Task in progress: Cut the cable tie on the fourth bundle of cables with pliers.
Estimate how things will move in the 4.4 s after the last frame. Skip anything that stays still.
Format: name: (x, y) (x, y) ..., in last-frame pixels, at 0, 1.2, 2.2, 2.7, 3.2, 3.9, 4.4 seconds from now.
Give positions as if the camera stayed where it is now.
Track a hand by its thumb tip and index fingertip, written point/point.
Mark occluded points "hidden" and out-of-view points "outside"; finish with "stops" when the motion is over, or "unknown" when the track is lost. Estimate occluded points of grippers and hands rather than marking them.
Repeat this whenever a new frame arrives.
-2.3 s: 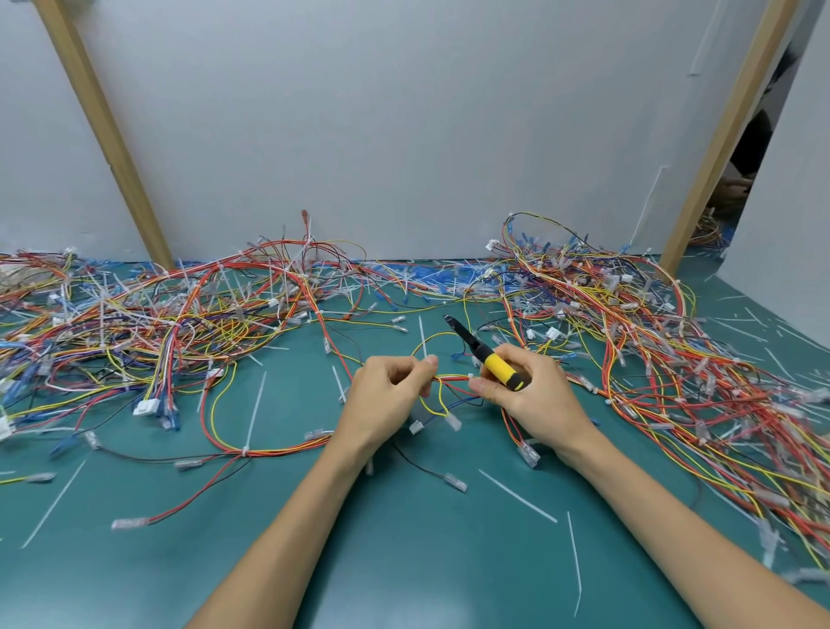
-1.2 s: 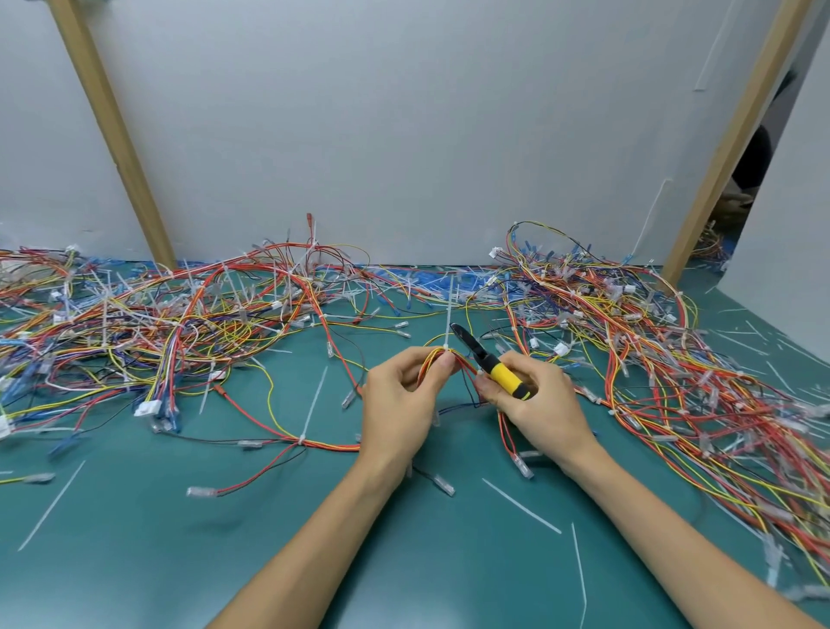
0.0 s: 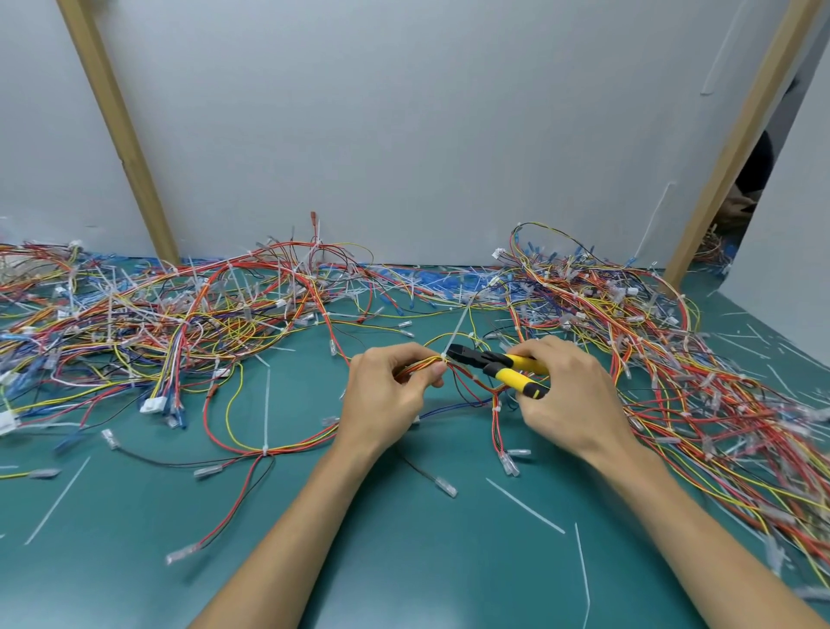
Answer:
yellow and black cutting pliers: (501, 367) (500, 377) (500, 364) (508, 349) (559, 340) stops
bundle of red, yellow and blue cables: (441, 359) (440, 367) (444, 367) (461, 367) (485, 328) (478, 328) (477, 332)
left hand: (440, 363)/(445, 367) (443, 370)/(447, 382) (445, 370)/(449, 382) (464, 370)/(463, 368) (429, 355)/(416, 315) (428, 350)/(429, 350) (429, 352)/(423, 355)
right hand: (520, 391)/(509, 361) (516, 398)/(531, 402) (504, 388)/(515, 387) (474, 373)/(495, 384) (514, 349)/(524, 352) (513, 352)/(520, 356) (513, 351)/(521, 358)

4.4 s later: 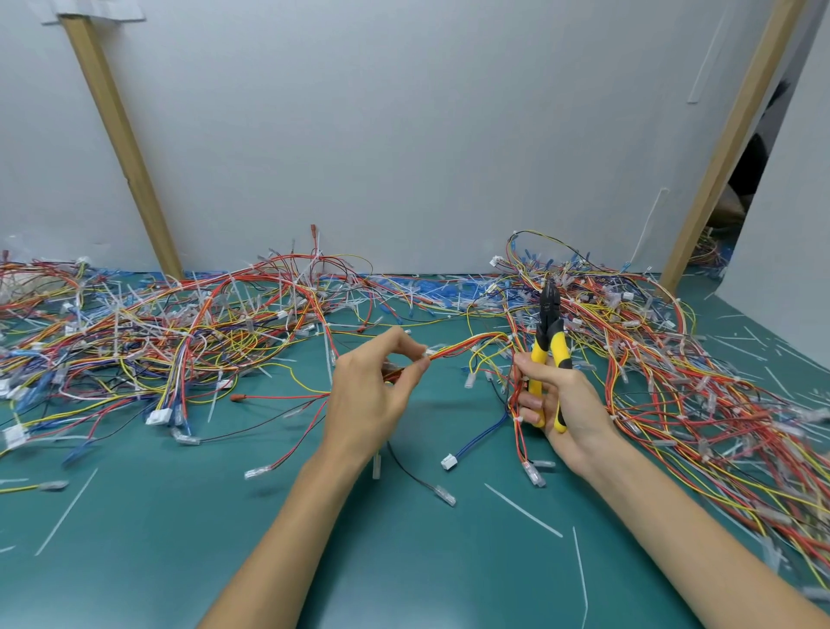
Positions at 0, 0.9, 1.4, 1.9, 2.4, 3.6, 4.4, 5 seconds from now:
yellow and black cutting pliers: (551, 345) (552, 348) (553, 349) (571, 347) (521, 359) (504, 359) (486, 378) (486, 377)
bundle of red, yellow and blue cables: (473, 340) (470, 345) (475, 356) (481, 340) (459, 341) (445, 378) (446, 379) (442, 384)
left hand: (426, 360)/(421, 363) (437, 368)/(421, 366) (430, 368)/(421, 376) (426, 358)/(424, 362) (401, 323)/(406, 330) (404, 343)/(411, 350) (426, 354)/(424, 361) (437, 359)/(431, 372)
right hand: (509, 357)/(517, 364) (510, 359)/(515, 364) (511, 358)/(516, 363) (527, 354)/(536, 362) (490, 384)/(501, 390) (485, 373)/(500, 393) (496, 418)/(473, 401) (466, 383)/(482, 386)

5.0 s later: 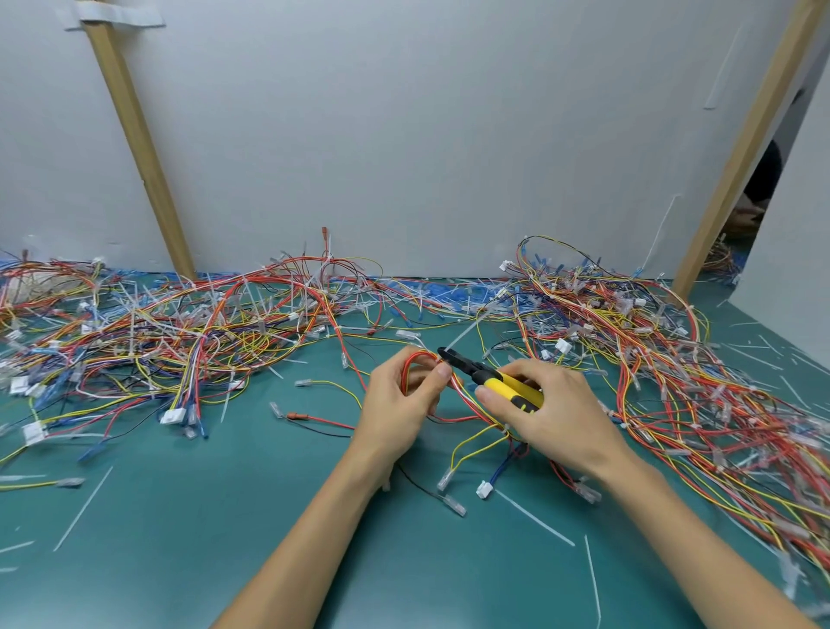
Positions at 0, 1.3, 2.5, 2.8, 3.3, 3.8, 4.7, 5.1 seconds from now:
yellow and black cutting pliers: (498, 383) (490, 386) (560, 335) (596, 337) (593, 348) (615, 348) (612, 352) (587, 352)
bundle of red, yellow and blue cables: (454, 389) (460, 396) (489, 348) (510, 346) (510, 334) (526, 313) (517, 327) (508, 344)
left hand: (448, 363)/(443, 376) (446, 374)/(441, 386) (431, 375)/(443, 363) (405, 390)/(426, 374) (401, 368)/(383, 331) (357, 317)/(422, 347) (445, 362)/(445, 369) (441, 367)/(439, 367)
right hand: (478, 388)/(493, 391) (484, 374)/(526, 416) (522, 347)/(534, 353) (556, 346)/(566, 349) (557, 359)/(562, 357) (574, 358)/(577, 348) (571, 368)/(578, 360) (552, 370)/(553, 366)

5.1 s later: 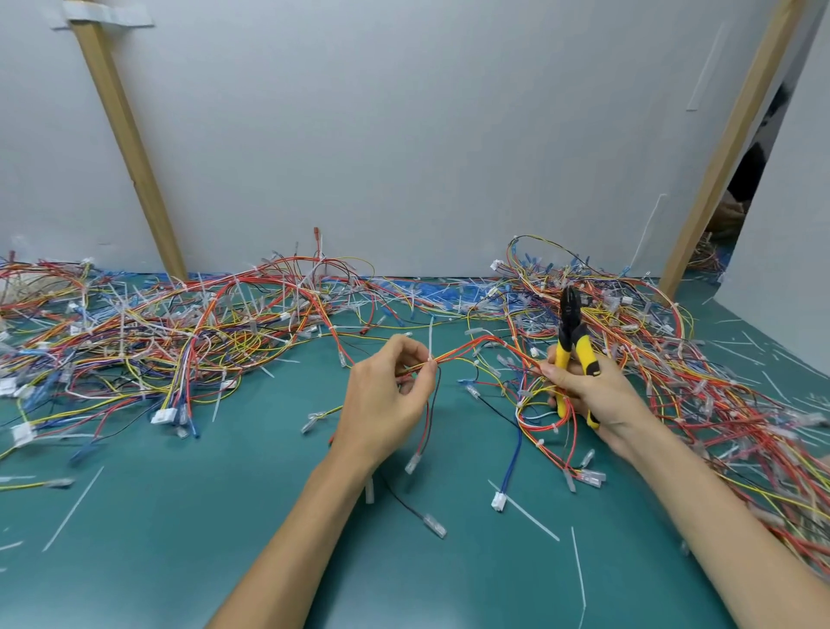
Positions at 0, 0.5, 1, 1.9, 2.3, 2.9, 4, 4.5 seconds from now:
yellow and black cutting pliers: (575, 349) (523, 368) (520, 367) (498, 388) (501, 394) (501, 396) (576, 347) (585, 345)
bundle of red, yellow and blue cables: (497, 341) (470, 348) (466, 355) (474, 366) (479, 372) (480, 377) (466, 316) (430, 368)
left hand: (431, 364)/(429, 364) (439, 350)/(427, 353) (419, 341)/(417, 347) (439, 385)/(438, 386) (444, 386)/(443, 393) (444, 389)/(443, 399) (379, 323)/(381, 324) (297, 337)/(296, 305)
right hand: (540, 367)/(541, 363) (507, 389)/(511, 389) (510, 377)/(516, 363) (498, 400)/(507, 393) (498, 407)/(519, 407) (503, 410)/(520, 410) (557, 347)/(567, 365) (565, 346)/(571, 363)

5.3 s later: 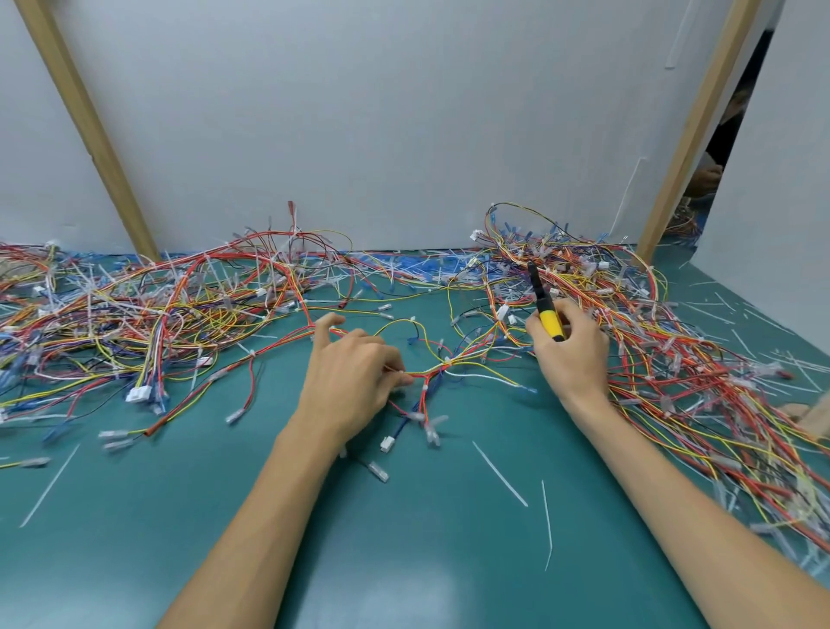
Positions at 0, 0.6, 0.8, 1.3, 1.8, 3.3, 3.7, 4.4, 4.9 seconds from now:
yellow and black cutting pliers: (549, 314) (499, 342) (457, 391) (467, 396) stops
bundle of red, yellow and blue cables: (402, 375) (352, 321) (339, 330) (346, 321) (392, 326) (460, 305) (439, 285) (408, 306) (436, 311)
left hand: (416, 369)/(397, 370) (346, 296)/(359, 314) (324, 290)/(342, 305) (339, 285)/(362, 292) (387, 287)/(410, 296) (434, 342)/(463, 362) (415, 325)/(448, 333) (404, 316)/(436, 311) (436, 344)/(448, 324)
right hand: (529, 316)/(536, 327) (474, 346)/(486, 339) (437, 407)/(445, 379) (458, 322)/(454, 327) (390, 235)/(384, 242) (458, 215)/(456, 180) (477, 206)/(469, 169) (407, 265)/(411, 333) (415, 284)/(416, 279)

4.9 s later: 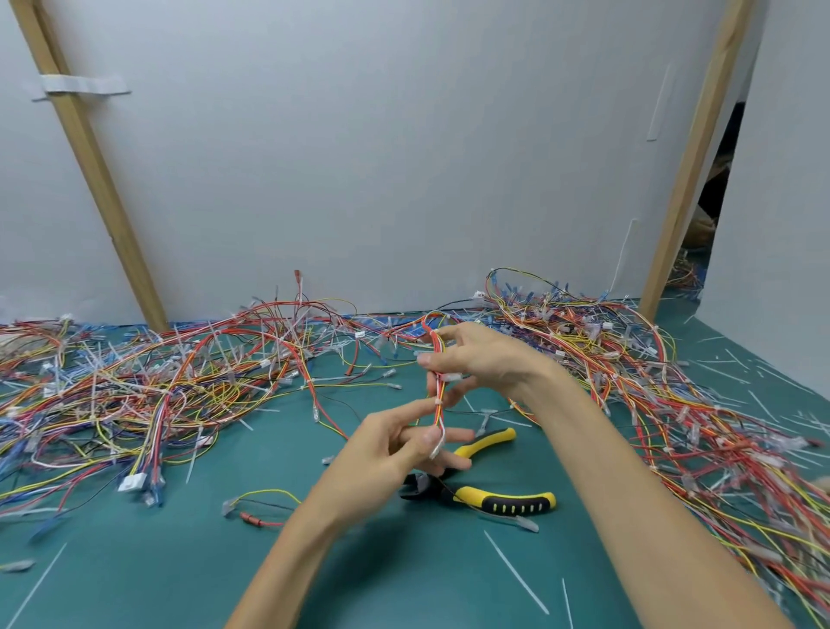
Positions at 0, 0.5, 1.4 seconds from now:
bundle of red, yellow and blue cables: (440, 389) (483, 389) (603, 311)
left hand: (441, 426)/(452, 402) (467, 498)/(494, 492) (559, 550)/(600, 474)
right hand: (417, 359)/(418, 352) (463, 323)/(461, 258) (565, 214)/(538, 164)

